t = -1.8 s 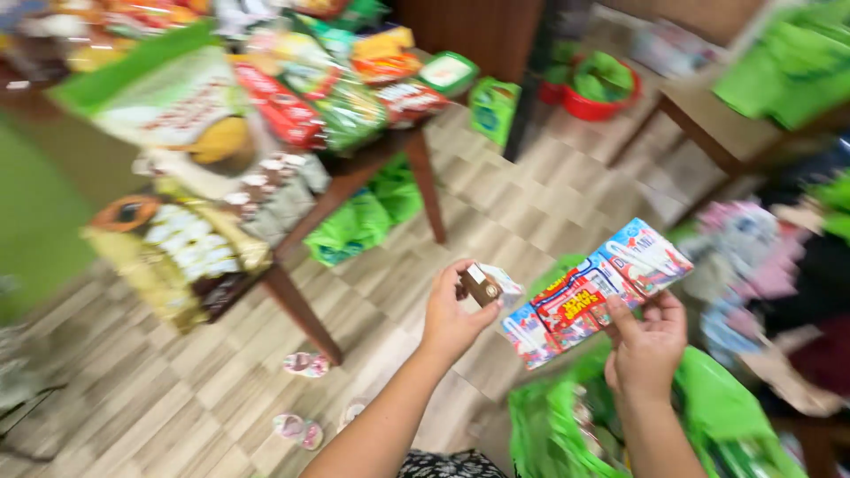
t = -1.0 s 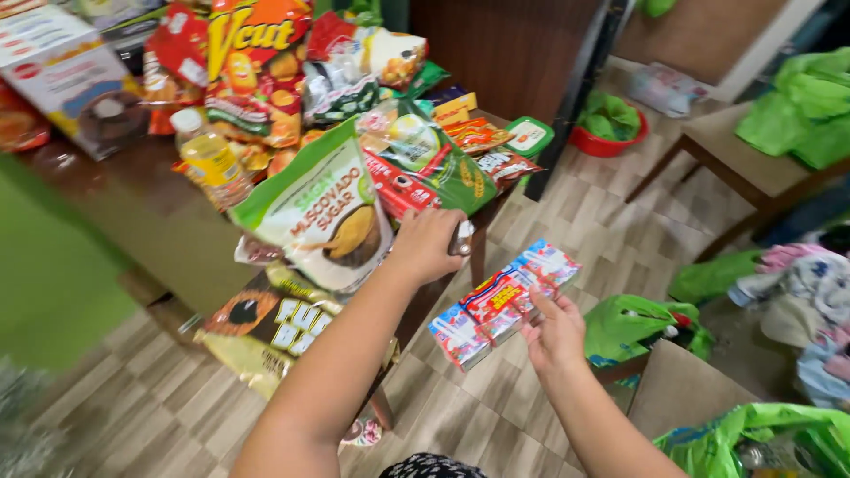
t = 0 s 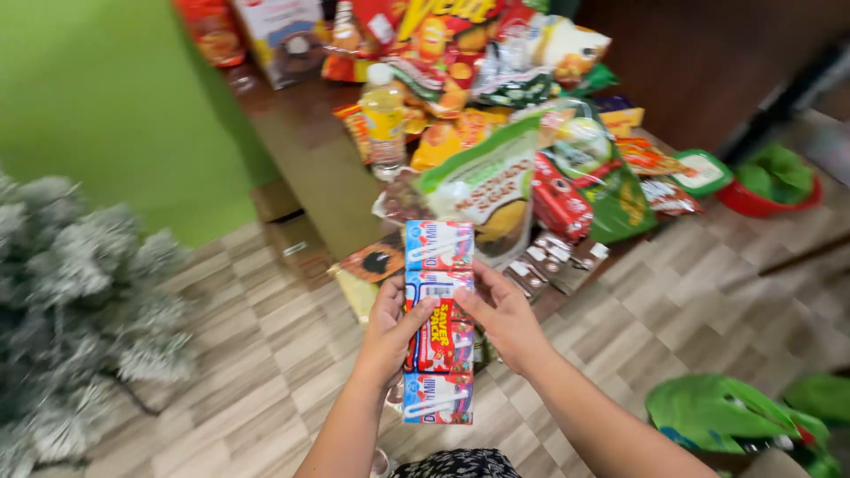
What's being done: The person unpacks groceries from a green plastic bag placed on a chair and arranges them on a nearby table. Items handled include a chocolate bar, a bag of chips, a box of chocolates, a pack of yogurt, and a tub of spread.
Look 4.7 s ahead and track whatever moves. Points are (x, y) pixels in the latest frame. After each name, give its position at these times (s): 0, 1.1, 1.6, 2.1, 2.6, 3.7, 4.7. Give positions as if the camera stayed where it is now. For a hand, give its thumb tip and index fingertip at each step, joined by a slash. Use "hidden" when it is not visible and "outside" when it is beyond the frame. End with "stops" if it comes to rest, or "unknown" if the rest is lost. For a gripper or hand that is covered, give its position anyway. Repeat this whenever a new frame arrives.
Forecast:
blue and pink yogurt drink carton multipack: (438, 323) (423, 295) (391, 285) stops
left hand: (428, 300)/(420, 282) (417, 309)/(400, 279) (612, 414)/(629, 390) outside outside outside outside
right hand: (458, 293)/(456, 261) (469, 336)/(464, 324) (625, 451)/(616, 437) outside outside outside outside

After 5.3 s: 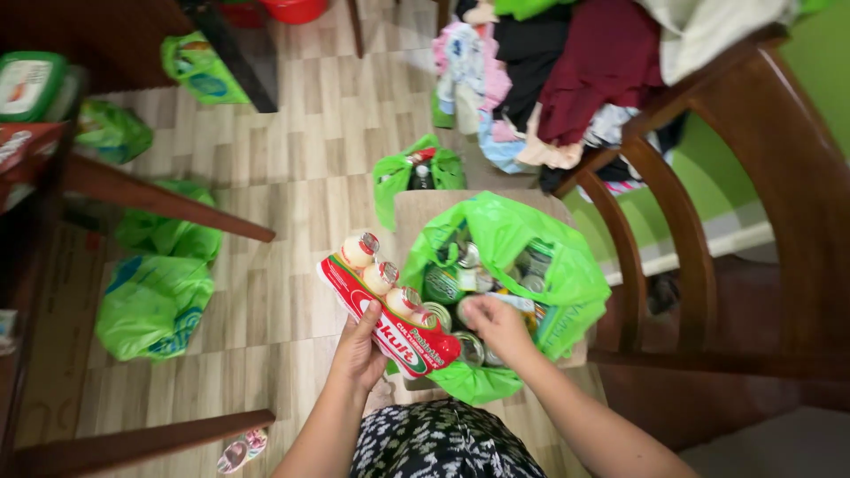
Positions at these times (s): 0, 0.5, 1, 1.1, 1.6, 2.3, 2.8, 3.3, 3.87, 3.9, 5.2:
red Yakult bottle pack: (389, 311) (346, 346) (311, 353) (298, 358) (95, 407) outside outside outside outside outside hidden
Choco Baby candy box: (441, 333) (440, 333) (460, 284) (448, 280) (157, 317) outside outside outside outside outside hidden
green plastic bag of canned groceries: (505, 289) (505, 289) (505, 289) (505, 289) (505, 289) (505, 289) (505, 289) (505, 289) (505, 289) (505, 289) (487, 290)
left hand: (375, 301)/(385, 287) (324, 339)/(334, 322) (283, 346)/(302, 326) (270, 348)/(290, 325) (36, 414)/(77, 370) outside outside outside (203, 373)/(189, 345) (232, 366)/(219, 337) (425, 378)/(437, 333)
right hand: (462, 316)/(462, 311) (452, 358)/(454, 330) (470, 287)/(458, 276) (463, 280)/(445, 270) (187, 322)/(179, 300) outside outside outside (306, 315)/(298, 308) (336, 309)/(329, 301) (512, 291)/(510, 277)

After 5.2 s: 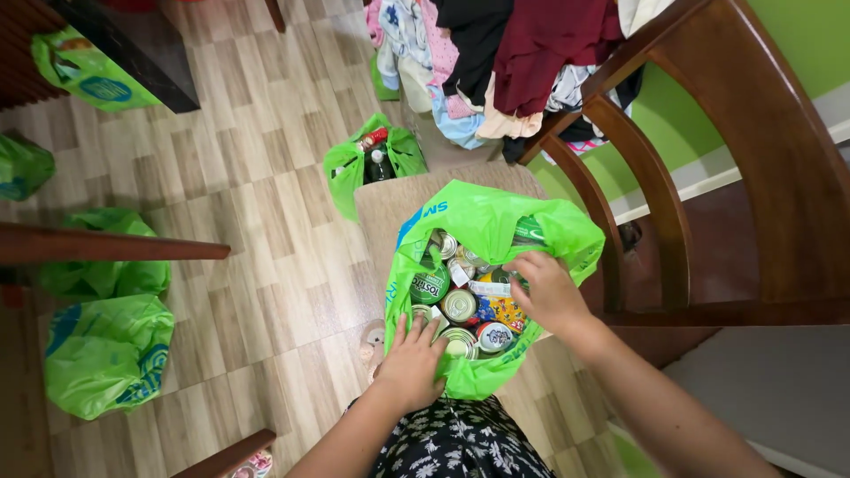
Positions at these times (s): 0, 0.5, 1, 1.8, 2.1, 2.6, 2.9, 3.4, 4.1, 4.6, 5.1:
Tostitos salsa jar with green lid: (428, 284) (428, 284) (428, 284) (428, 284) (423, 283) (416, 276) (438, 278) (464, 306) (330, 429) outside outside
green plastic bag of canned groceries: (485, 281) (488, 286) (488, 293) (484, 287) (481, 280) (483, 275) (491, 278) (486, 299) stops
left hand: (441, 384)/(444, 336) (432, 400)/(429, 354) (439, 401)/(438, 361) (432, 367)/(418, 327) (410, 353)/(403, 316) (407, 351)/(403, 315) (416, 334)/(398, 292) (449, 353)/(423, 271) (296, 447)/(370, 352) outside/(187, 471) outside
right hand: (513, 282)/(509, 268) (487, 328)/(477, 309) (523, 352)/(515, 350) (487, 318)/(481, 302) (428, 300)/(447, 266) (412, 303)/(446, 258) (446, 300)/(474, 254) (518, 285)/(493, 248) (413, 382)/(364, 273) outside/(167, 413) outside

